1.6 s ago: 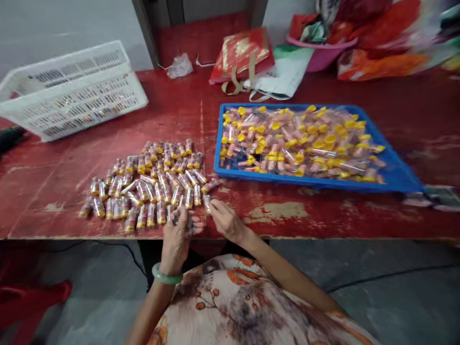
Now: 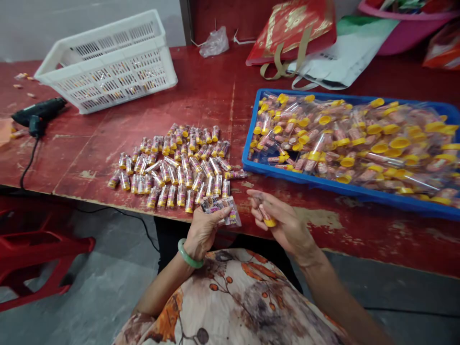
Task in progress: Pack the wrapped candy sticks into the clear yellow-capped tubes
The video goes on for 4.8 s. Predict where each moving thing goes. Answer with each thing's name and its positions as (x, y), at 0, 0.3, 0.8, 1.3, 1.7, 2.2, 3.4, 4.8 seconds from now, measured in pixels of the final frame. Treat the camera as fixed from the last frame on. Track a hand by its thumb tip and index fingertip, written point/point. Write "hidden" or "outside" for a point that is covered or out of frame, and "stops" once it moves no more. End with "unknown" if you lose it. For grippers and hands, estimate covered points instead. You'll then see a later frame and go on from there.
stack of printed label sleeves: (220, 209) (219, 206) (221, 211) (221, 208) (220, 206) (227, 219) (225, 221) (204, 214)
clear yellow-capped candy tube: (263, 211) (267, 241) (246, 229) (240, 219) (240, 222) (244, 222) (240, 223) (212, 213)
left hand: (233, 207)/(226, 197) (232, 202)/(224, 196) (234, 207)/(228, 202) (240, 212)/(233, 206) (237, 212)/(232, 206) (248, 227)/(244, 222) (244, 227)/(240, 222) (219, 219)/(213, 225)
right hand: (259, 204)/(248, 195) (264, 244)/(262, 231) (253, 238)/(250, 229) (244, 233)/(240, 228) (258, 232)/(251, 223) (257, 238)/(250, 233) (252, 236)/(250, 228) (250, 223)/(247, 224)

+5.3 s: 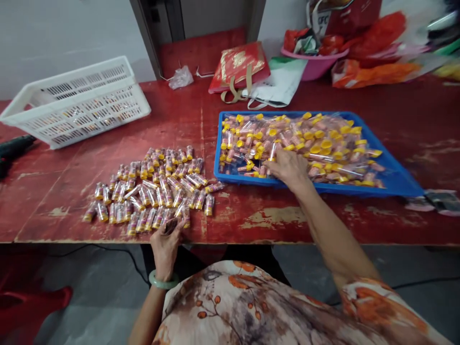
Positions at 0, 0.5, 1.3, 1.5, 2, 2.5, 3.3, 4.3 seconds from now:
stack of printed label sleeves: (170, 225) (189, 226) (189, 227) (191, 228) (198, 232) (191, 231) (198, 232) (195, 242)
clear yellow-capped candy tube: hidden (285, 170) (229, 238) (225, 241) (221, 241) (205, 233) (212, 229) (209, 235)
left hand: (186, 221)/(181, 222) (199, 224)/(197, 221) (199, 221)/(197, 216) (200, 220)/(198, 219) (203, 221)/(205, 222) (200, 224)/(199, 218) (215, 234)/(213, 233) (210, 238)/(215, 234)

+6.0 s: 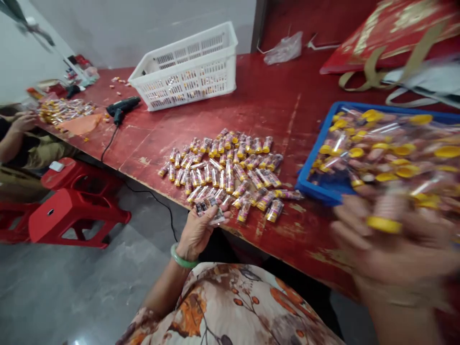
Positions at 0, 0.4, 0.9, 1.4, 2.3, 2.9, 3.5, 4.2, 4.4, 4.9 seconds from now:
stack of printed label sleeves: (208, 209) (242, 215) (238, 214) (246, 216) (245, 219) (257, 231) (256, 229) (253, 235) (251, 234) (229, 171)
clear yellow-capped candy tube: hidden (275, 230) (285, 250) (279, 249) (268, 235) (277, 236) (275, 238) (271, 235) (268, 233) hidden
left hand: (219, 206)/(218, 203) (258, 223)/(251, 213) (257, 217)/(249, 206) (264, 222)/(258, 218) (266, 229)/(259, 219) (282, 253)/(276, 239) (275, 244)/(274, 239) (279, 250)/(274, 245) (276, 249)/(271, 245) (249, 163)/(238, 168)

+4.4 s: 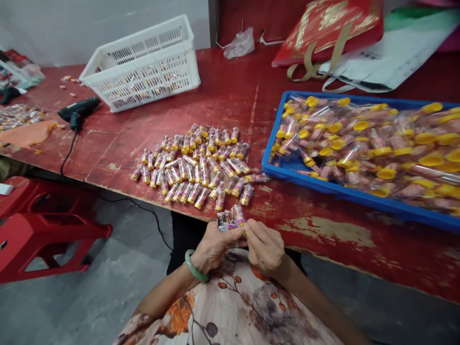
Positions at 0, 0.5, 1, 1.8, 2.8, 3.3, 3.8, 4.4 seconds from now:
stack of printed label sleeves: (226, 221) (200, 167) (222, 185) (245, 195) (243, 197) (253, 200) stops
clear yellow-capped candy tube: hidden hidden (319, 166) (275, 215) (283, 283) (297, 217) (293, 218) (288, 219)
left hand: (246, 230)/(243, 228) (217, 157)/(208, 162) (236, 182)/(234, 182) (256, 190)/(249, 185) (251, 189)/(244, 186) (260, 190)/(258, 190) stops
right hand: (250, 236)/(239, 227) (333, 146)/(326, 145) (341, 156)/(327, 158) (280, 205)/(274, 205) (283, 282)/(271, 283) (293, 222)/(311, 212) unknown

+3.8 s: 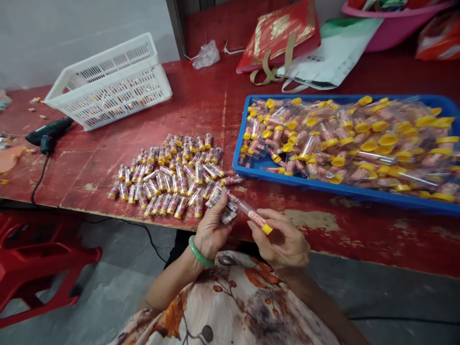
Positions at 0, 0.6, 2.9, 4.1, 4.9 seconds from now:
stack of printed label sleeves: (223, 205) (223, 206) (403, 289) (237, 213) (176, 188)
clear yellow-capped candy tube: (257, 219) (253, 220) (447, 332) (256, 214) hidden
left hand: (226, 192)/(225, 195) (228, 193)/(226, 196) outside (262, 225)/(257, 217) (196, 189)/(192, 193)

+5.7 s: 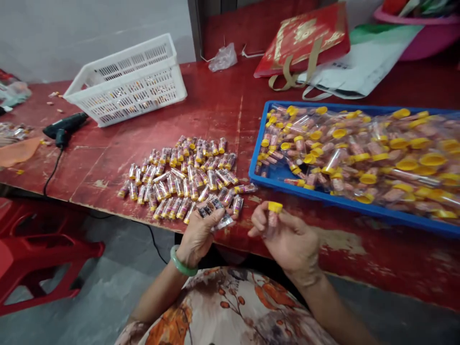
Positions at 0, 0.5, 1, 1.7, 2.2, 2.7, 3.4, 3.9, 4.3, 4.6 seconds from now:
stack of printed label sleeves: (214, 211) (224, 218) (223, 214) (227, 215) (232, 224) (229, 222) (234, 232) (236, 231) (235, 233) (235, 235)
clear yellow-capped candy tube: (272, 218) (262, 223) (260, 229) (282, 240) (272, 239) (255, 237) (253, 227) (256, 227) (253, 227) (254, 233)
left hand: (227, 209)/(224, 206) (244, 223)/(241, 216) (234, 213)/(229, 204) (233, 211)/(230, 210) (240, 215)/(238, 215) (243, 219)/(239, 215) (255, 237)/(251, 230) (259, 238)/(256, 234) (259, 239)/(253, 235) (261, 245)/(257, 238)
right hand: (278, 213)/(263, 211) (243, 225)/(248, 216) (263, 232)/(253, 217) (283, 244)/(285, 222) (269, 245)/(286, 239) (250, 243)/(267, 247) (264, 244)/(260, 237) (267, 246)/(265, 240) (264, 246)/(259, 245) (265, 249)/(263, 250)

